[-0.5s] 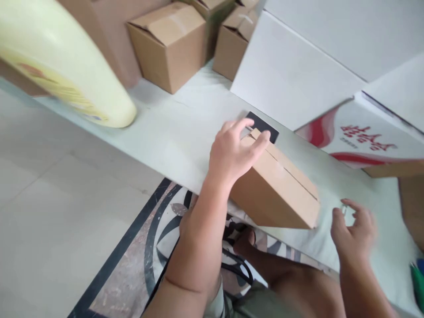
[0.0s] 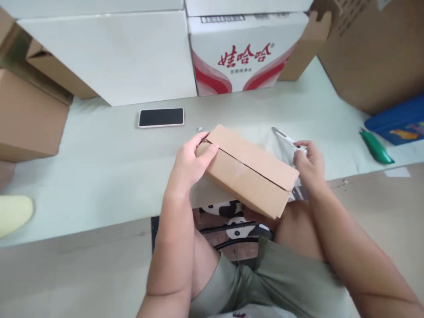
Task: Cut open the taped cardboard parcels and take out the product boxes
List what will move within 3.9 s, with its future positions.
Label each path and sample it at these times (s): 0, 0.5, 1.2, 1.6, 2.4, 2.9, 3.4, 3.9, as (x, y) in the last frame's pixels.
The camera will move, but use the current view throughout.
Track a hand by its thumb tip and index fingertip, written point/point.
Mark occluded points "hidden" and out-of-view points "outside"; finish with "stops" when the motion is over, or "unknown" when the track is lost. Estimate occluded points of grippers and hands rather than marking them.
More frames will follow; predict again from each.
small brown cardboard parcel: (248, 171) (267, 171) (268, 169) (270, 169) (272, 173) (256, 149) (256, 173) (253, 170)
white utility knife: (291, 142) (297, 156) (311, 186) (308, 187) (333, 148) (321, 148) hidden hidden
gold and brown product box: hidden hidden hidden hidden (267, 160) (243, 142) (247, 163) (249, 164)
left hand: (216, 144)/(213, 135) (232, 144)/(229, 133) (237, 144)/(235, 138) (238, 144)/(235, 140) (237, 138)/(222, 149) (229, 157)/(212, 175) (222, 157)/(238, 176) (223, 170)/(212, 180)

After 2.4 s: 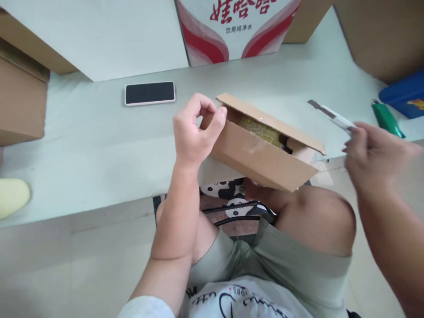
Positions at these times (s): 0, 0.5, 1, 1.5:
small brown cardboard parcel: (266, 146) (247, 116) (250, 144) (248, 142)
gold and brown product box: (262, 132) (234, 108) (239, 134) (241, 137)
left hand: (228, 106)/(213, 122) (218, 128)/(200, 148) (209, 126)/(230, 151) (212, 143)/(199, 154)
right hand: (347, 134)/(334, 135) (326, 119)/(314, 117) (275, 141)/(260, 144) (268, 147)/(274, 145)

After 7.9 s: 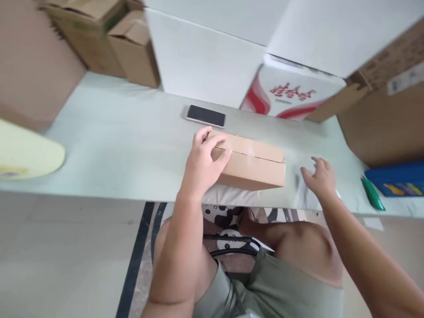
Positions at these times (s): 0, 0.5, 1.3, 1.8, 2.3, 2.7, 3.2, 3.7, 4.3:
small brown cardboard parcel: (248, 163) (265, 165) (287, 175) (288, 175) (286, 174) (290, 176) (295, 189) (304, 190) (314, 180)
white utility knife: (334, 177) (342, 173) (384, 198) (375, 196) (348, 183) (313, 167) (330, 167) stops
pink cartoon product box: hidden hidden hidden hidden hidden (277, 168) (270, 184) (270, 184) (279, 171)
left hand: (225, 151)/(226, 142) (268, 154)/(261, 144) (286, 166)/(276, 155) (282, 166)/(275, 154) (272, 152)/(263, 152) (282, 153)/(272, 158) (277, 187)/(282, 188) (286, 178)/(273, 187) (283, 181)/(273, 189)
right hand: (302, 166)/(306, 158) (336, 175)/(336, 173) (348, 189)/(343, 184) (339, 181)/(333, 180) (334, 176)/(333, 169) (306, 179)/(303, 167) (329, 212)/(312, 198) (313, 196)/(296, 192) (283, 189)/(269, 179)

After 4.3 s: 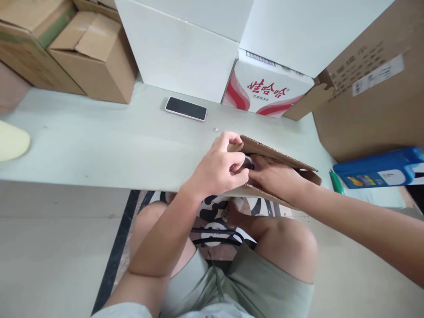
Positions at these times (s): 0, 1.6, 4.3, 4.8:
small brown cardboard parcel: (275, 170) (269, 152) (354, 139) (316, 102)
pink cartoon product box: (249, 163) (340, 108) (328, 96) hidden
left hand: (241, 169)/(230, 174) (239, 120)/(230, 122) (289, 161)/(293, 163) (261, 144)/(264, 148)
right hand: (249, 179)/(239, 170) (340, 144)/(362, 106) (322, 166)/(372, 157) (291, 120)/(298, 117)

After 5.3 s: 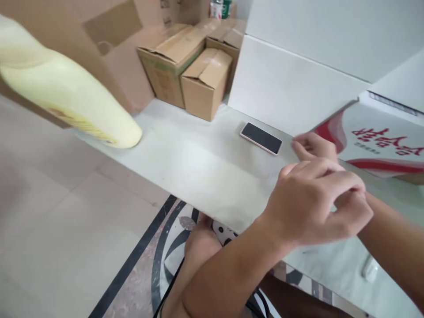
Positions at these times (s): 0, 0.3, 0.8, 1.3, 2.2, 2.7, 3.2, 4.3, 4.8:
small brown cardboard parcel: (206, 83) (205, 87) (219, 108) (348, 234) (337, 246) (344, 250) (339, 245) (347, 252) (355, 258)
white utility knife: (371, 268) (371, 268) (371, 268) (411, 294) outside outside outside outside outside
left hand: (356, 195)/(363, 205) (271, 153)/(276, 163) (229, 130)/(238, 128) (341, 213)/(332, 187) (355, 253)/(342, 217) (352, 251)/(346, 219) (345, 248)/(342, 215) (359, 253)/(338, 218) (367, 261)/(342, 225)
right hand: (293, 146)/(292, 146) (199, 79)/(211, 77) (250, 121)/(251, 127) (379, 259)/(378, 251) outside outside outside outside outside

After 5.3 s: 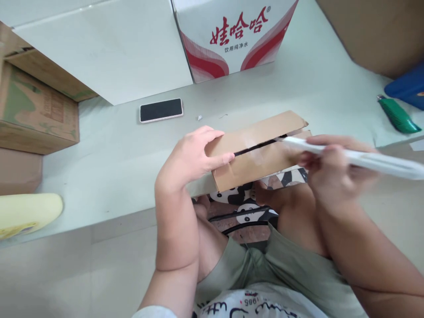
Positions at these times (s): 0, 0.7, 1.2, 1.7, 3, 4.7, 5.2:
small brown cardboard parcel: (258, 151) (266, 140) (278, 148) (263, 153) (225, 120) (238, 97) (251, 110)
white utility knife: (351, 157) (307, 120) hidden hidden (293, 129) (293, 129) hidden
white and teal product box: hidden (263, 141) (256, 157) (248, 159) hidden (308, 41) (282, 12)
left hand: (235, 154)/(227, 143) (228, 117)/(209, 142) (228, 140)/(217, 158) (224, 150)/(215, 165) (179, 123)/(195, 127) (219, 119)/(214, 133) (212, 125)/(209, 138)
right hand: (350, 141)/(328, 143) (311, 128)/(305, 119) (376, 142)/(329, 157) (270, 168)/(241, 147) unknown

